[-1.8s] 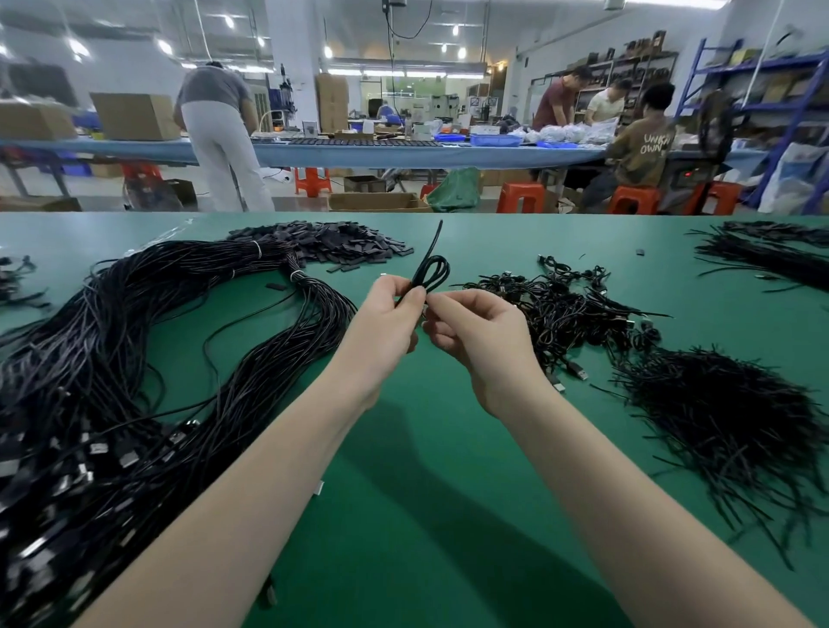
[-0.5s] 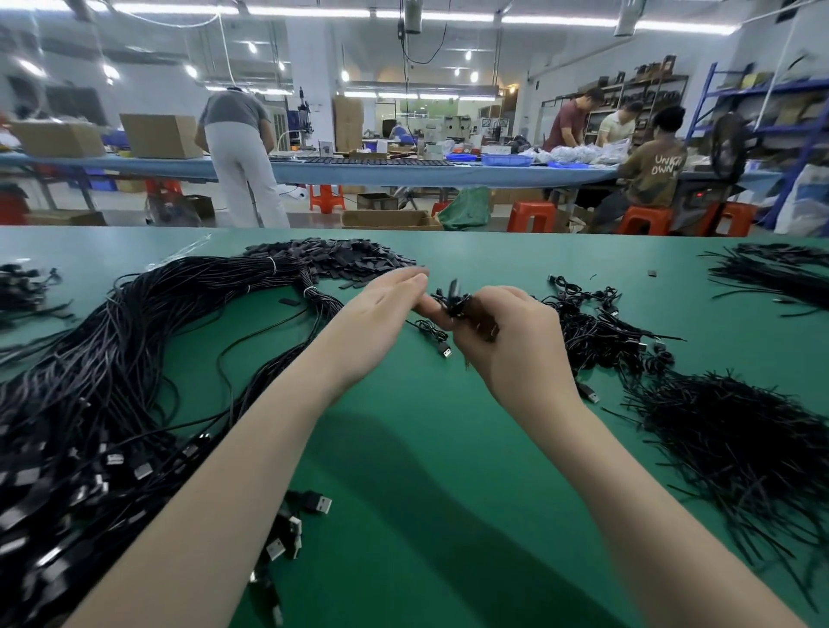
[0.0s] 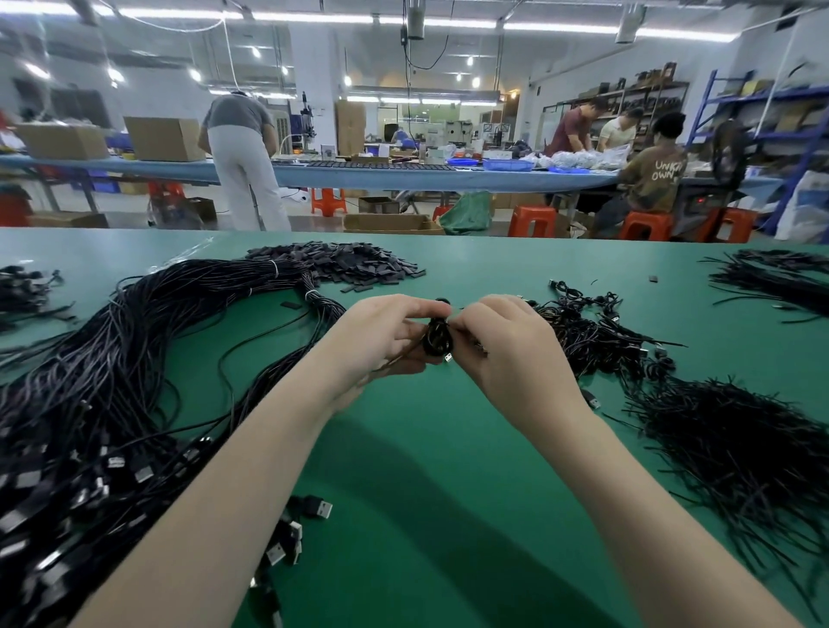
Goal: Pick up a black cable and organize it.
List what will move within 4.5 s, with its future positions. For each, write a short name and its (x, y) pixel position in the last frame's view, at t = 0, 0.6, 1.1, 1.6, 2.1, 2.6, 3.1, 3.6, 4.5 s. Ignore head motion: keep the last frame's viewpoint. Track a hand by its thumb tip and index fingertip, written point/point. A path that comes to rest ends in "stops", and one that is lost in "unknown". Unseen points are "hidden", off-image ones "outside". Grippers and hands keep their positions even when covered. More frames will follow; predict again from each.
black USB cable: (438, 337) (433, 316) (531, 321) hidden hidden hidden hidden hidden hidden
black USB cable: (222, 361) (222, 361) (231, 353) (239, 346) (217, 403) (209, 345) (412, 410) (487, 439) (438, 420)
left hand: (421, 314)/(456, 313) (441, 305)/(440, 300) (306, 351)/(300, 344) (254, 395)/(230, 401) (214, 364)/(219, 373) (195, 221)/(202, 225) (387, 290)/(386, 300) (360, 337)/(365, 323) (395, 276)/(427, 304)
right hand: (461, 326)/(467, 331) (455, 319)/(459, 325) (551, 333)/(551, 312) (536, 388)/(542, 361) (534, 389)/(537, 369) (535, 390)/(535, 372) (456, 323)/(451, 299) (502, 297)/(488, 319) (434, 319)/(417, 354)

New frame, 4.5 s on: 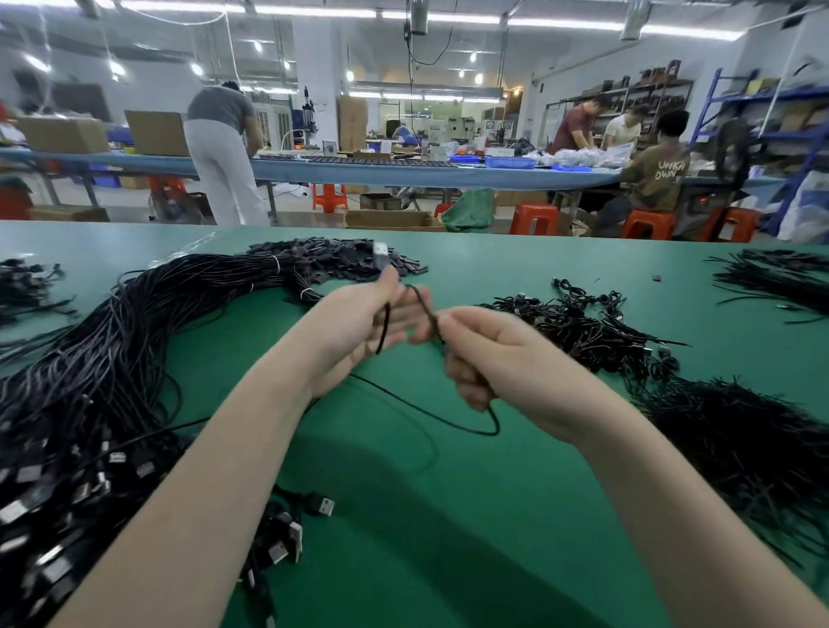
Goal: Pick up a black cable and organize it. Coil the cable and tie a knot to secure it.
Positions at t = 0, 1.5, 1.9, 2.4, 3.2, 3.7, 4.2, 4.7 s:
black USB cable: (447, 417) (415, 312) (424, 338) (433, 337) (470, 365) (539, 485) (530, 432) (454, 290)
left hand: (400, 271)/(432, 300) (400, 252)/(421, 272) (422, 278)/(437, 314) (444, 283)/(460, 315) (466, 340)/(477, 373) (468, 494)/(461, 474) (494, 408)/(477, 410) (431, 297)/(428, 328)
right hand: (440, 315)/(422, 350) (422, 334)/(413, 359) (430, 334)/(415, 338) (411, 336)/(407, 355) (459, 378)/(461, 400) (500, 469)/(516, 495) (554, 429)/(555, 366) (708, 417)/(741, 421)

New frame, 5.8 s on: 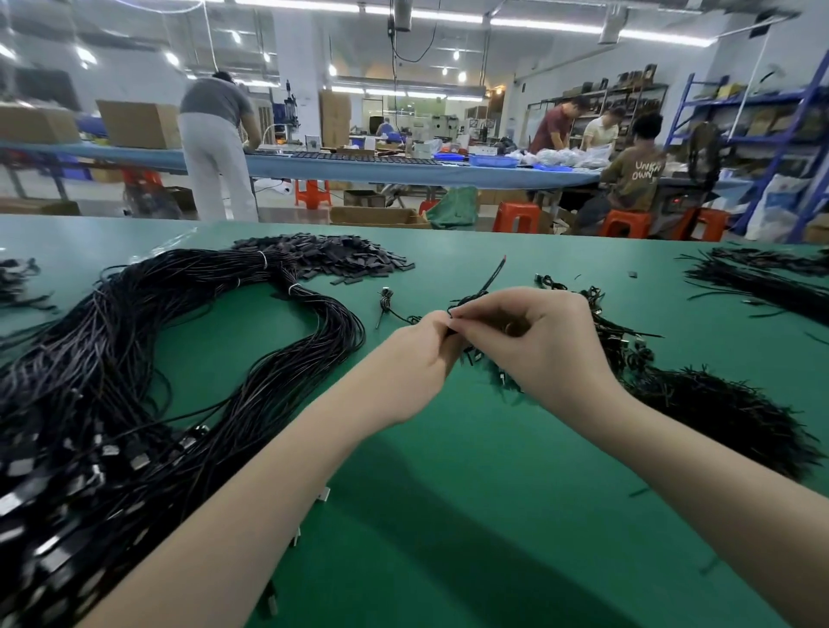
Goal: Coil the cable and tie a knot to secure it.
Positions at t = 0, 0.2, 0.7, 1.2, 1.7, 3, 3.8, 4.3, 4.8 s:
black USB cable: (461, 308) (463, 332) (481, 308) (430, 288) (442, 299) (444, 310) (442, 301) (440, 289) (434, 309)
black twist tie: hidden hidden (475, 358) (427, 313) (428, 320) (437, 324) (451, 301) (446, 301) (441, 301)
left hand: (462, 330)/(461, 338) (465, 341)/(456, 331) (473, 318)/(467, 343) (413, 283)/(416, 297) (421, 296)/(422, 314) (422, 326)/(466, 304) (454, 295)/(434, 343) (428, 275)/(465, 309) (423, 269)/(452, 287)
right hand: (457, 321)/(450, 315) (459, 322)/(451, 323) (470, 311)/(466, 310) (428, 303)/(430, 309) (427, 320)/(425, 330) (437, 327)/(437, 338) (467, 296)/(464, 301) (467, 298)/(462, 314) (456, 301)/(456, 307)

